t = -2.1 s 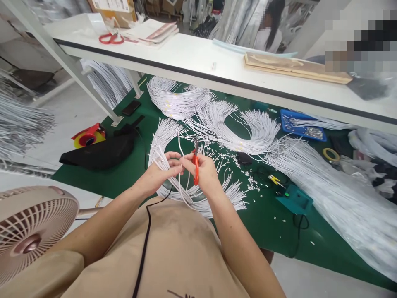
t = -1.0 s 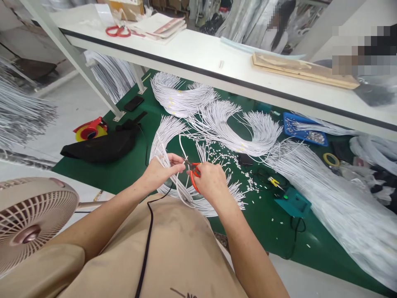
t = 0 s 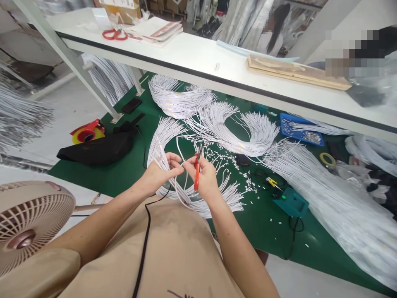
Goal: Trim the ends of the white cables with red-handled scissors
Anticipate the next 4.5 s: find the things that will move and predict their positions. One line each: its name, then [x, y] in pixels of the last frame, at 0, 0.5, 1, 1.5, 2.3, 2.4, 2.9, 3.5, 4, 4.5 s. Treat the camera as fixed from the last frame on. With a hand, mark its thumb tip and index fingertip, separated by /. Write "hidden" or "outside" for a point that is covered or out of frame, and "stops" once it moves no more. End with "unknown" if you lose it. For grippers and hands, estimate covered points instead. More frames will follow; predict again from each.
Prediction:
red-handled scissors: [197, 166] [185, 177] [182, 174] [198, 180] [206, 163] [205, 164] [195, 173] [194, 175] [208, 168] [202, 168]
small bunch of white cables: [173, 181] [170, 176] [170, 173] [171, 174] [179, 179] [177, 179] [176, 178] [176, 182] stops
left hand: [184, 168]/[181, 161] [181, 165]/[177, 157] [174, 154]/[179, 158] [179, 164]/[180, 157] [191, 168]/[191, 161] [190, 167]/[190, 161] [189, 168]/[188, 163] [188, 167]/[189, 167] [190, 168]/[190, 171] [192, 170]/[189, 171]
right hand: [186, 165]/[186, 167] [178, 174]/[179, 177] [177, 174]/[179, 175] [190, 173]/[188, 176] [193, 158]/[190, 160] [195, 160]/[192, 161] [193, 171]/[198, 177] [193, 173]/[197, 179] [195, 163]/[190, 161] [193, 164]/[189, 164]

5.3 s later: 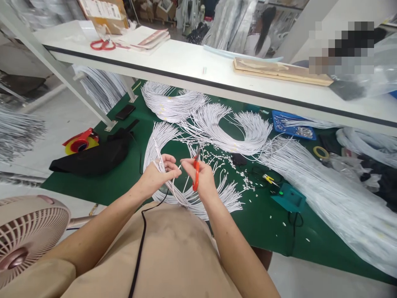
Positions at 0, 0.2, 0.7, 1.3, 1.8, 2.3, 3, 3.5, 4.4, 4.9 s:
red-handled scissors: [197, 169] [199, 169] [180, 176] [197, 170] [189, 173] [186, 176] [196, 170] [196, 173] [207, 169] [174, 181]
small bunch of white cables: [170, 184] [170, 182] [167, 179] [171, 180] [168, 181] [169, 183] [168, 185] [169, 184] [163, 178] [162, 175]
left hand: [182, 170]/[177, 162] [179, 174]/[178, 164] [175, 170]/[175, 162] [177, 170]/[177, 169] [178, 171]/[177, 166] [179, 170]/[177, 167] [179, 172]/[180, 178] [180, 172]/[176, 163] [170, 168]/[171, 161] [170, 166]/[171, 161]
right hand: [185, 161]/[182, 165] [191, 162]/[188, 163] [176, 176]/[176, 179] [183, 166]/[181, 166] [184, 172]/[187, 175] [185, 175]/[191, 181] [183, 169]/[177, 169] [181, 169]/[182, 173] [203, 164]/[204, 166] [174, 180]/[175, 184]

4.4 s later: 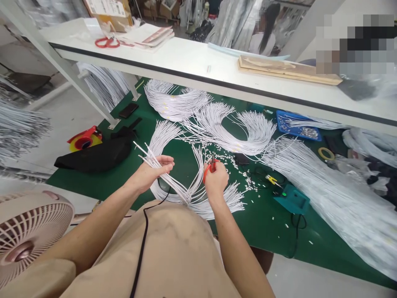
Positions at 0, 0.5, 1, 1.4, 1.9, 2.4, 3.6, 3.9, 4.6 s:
red-handled scissors: [210, 168] [176, 180] [190, 181] [199, 164] [193, 173] [191, 175] [195, 178] [196, 170] [189, 171]
small bunch of white cables: [166, 176] [165, 174] [173, 178] [176, 181] [173, 181] [174, 182] [175, 183] [175, 183] [172, 180]
left hand: [173, 166]/[173, 159] [173, 165]/[173, 160] [179, 165]/[179, 161] [186, 170]/[187, 169] [184, 169]/[185, 165] [183, 170]/[183, 166] [185, 171]/[179, 163] [184, 173]/[181, 163] [178, 167]/[179, 164]
right hand: [206, 164]/[206, 166] [177, 179]/[177, 183] [181, 177]/[182, 181] [186, 157]/[186, 163] [188, 173]/[193, 175] [190, 173]/[195, 180] [188, 168]/[187, 173] [186, 164]/[183, 166] [182, 166]/[183, 171]

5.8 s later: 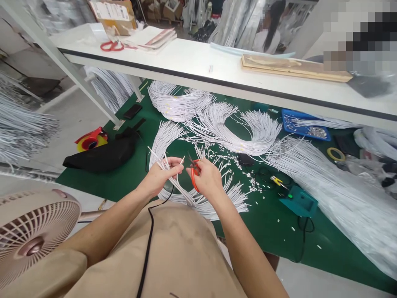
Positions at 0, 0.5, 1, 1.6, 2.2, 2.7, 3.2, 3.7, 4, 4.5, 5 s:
red-handled scissors: [194, 171] [192, 173] [190, 175] [203, 167] [198, 169] [200, 168] [200, 168] [219, 165] [195, 159] [205, 166] [191, 172]
small bunch of white cables: [173, 180] [173, 182] [173, 184] [173, 186] [175, 186] [177, 186] [176, 183] [178, 180] [181, 182] [177, 180] [175, 180]
left hand: [183, 166]/[184, 162] [183, 167]/[182, 164] [183, 167]/[184, 169] [185, 169]/[187, 172] [188, 172]/[185, 174] [191, 177]/[187, 179] [186, 170]/[185, 171] [186, 171]/[187, 162] [192, 175]/[193, 166] [188, 167]/[190, 158] [185, 167]/[184, 166]
right hand: [189, 168]/[191, 169] [191, 171]/[195, 175] [190, 174]/[194, 179] [189, 165]/[186, 163] [187, 165]/[185, 168] [191, 166]/[188, 165] [189, 162]/[185, 162] [215, 154]/[212, 146] [182, 153]/[180, 154] [193, 162]/[191, 164] [190, 171]/[194, 176]

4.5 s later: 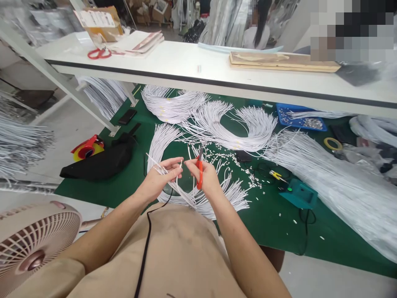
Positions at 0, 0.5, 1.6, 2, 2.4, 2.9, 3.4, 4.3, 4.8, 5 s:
red-handled scissors: [200, 166] [187, 174] [199, 170] [197, 174] [185, 176] [188, 172] [195, 170] [188, 175] stops
left hand: [182, 169]/[184, 159] [179, 169]/[179, 168] [181, 172]/[183, 176] [181, 171]/[176, 166] [179, 176]/[178, 163] [181, 176]/[181, 162] [181, 173]/[182, 169] [182, 171]/[180, 170] [180, 169]/[182, 171] [180, 169]/[181, 175]
right hand: [187, 163]/[185, 165] [185, 172]/[190, 177] [185, 168]/[182, 169] [184, 166]/[184, 174] [178, 171]/[175, 173] [182, 169]/[180, 171] [186, 166]/[185, 166] [188, 173]/[192, 176] [188, 175]/[193, 179] [189, 177]/[193, 181]

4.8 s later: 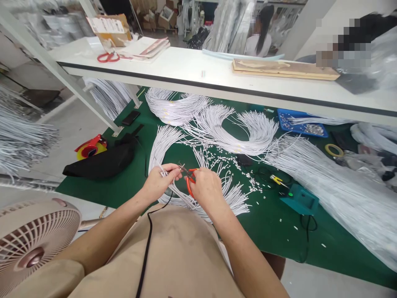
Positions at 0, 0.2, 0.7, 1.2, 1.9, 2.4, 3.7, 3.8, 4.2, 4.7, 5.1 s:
red-handled scissors: [190, 176] [189, 177] [200, 171] [201, 173] [199, 173] [207, 182] [197, 182] [195, 183] [197, 184] [205, 166] [203, 178]
small bunch of white cables: [173, 186] [173, 187] [173, 189] [173, 188] [177, 186] [186, 182] [178, 170] [178, 171] [181, 169] [186, 174] [182, 179]
left hand: [182, 169]/[184, 172] [182, 170]/[183, 176] [184, 173]/[185, 179] [185, 173]/[185, 178] [188, 174]/[185, 164] [191, 168]/[188, 164] [181, 159]/[181, 162] [185, 159]/[185, 162] [188, 161]/[185, 162] [195, 168]/[188, 169] [194, 172]/[190, 167]
right hand: [190, 177]/[194, 180] [190, 178]/[194, 183] [188, 170]/[185, 167] [188, 168]/[184, 170] [189, 167]/[188, 167] [202, 180]/[199, 176] [193, 175]/[191, 179] [190, 177]/[188, 182] [191, 177]/[191, 182] [197, 160]/[194, 166] [197, 174]/[199, 177]

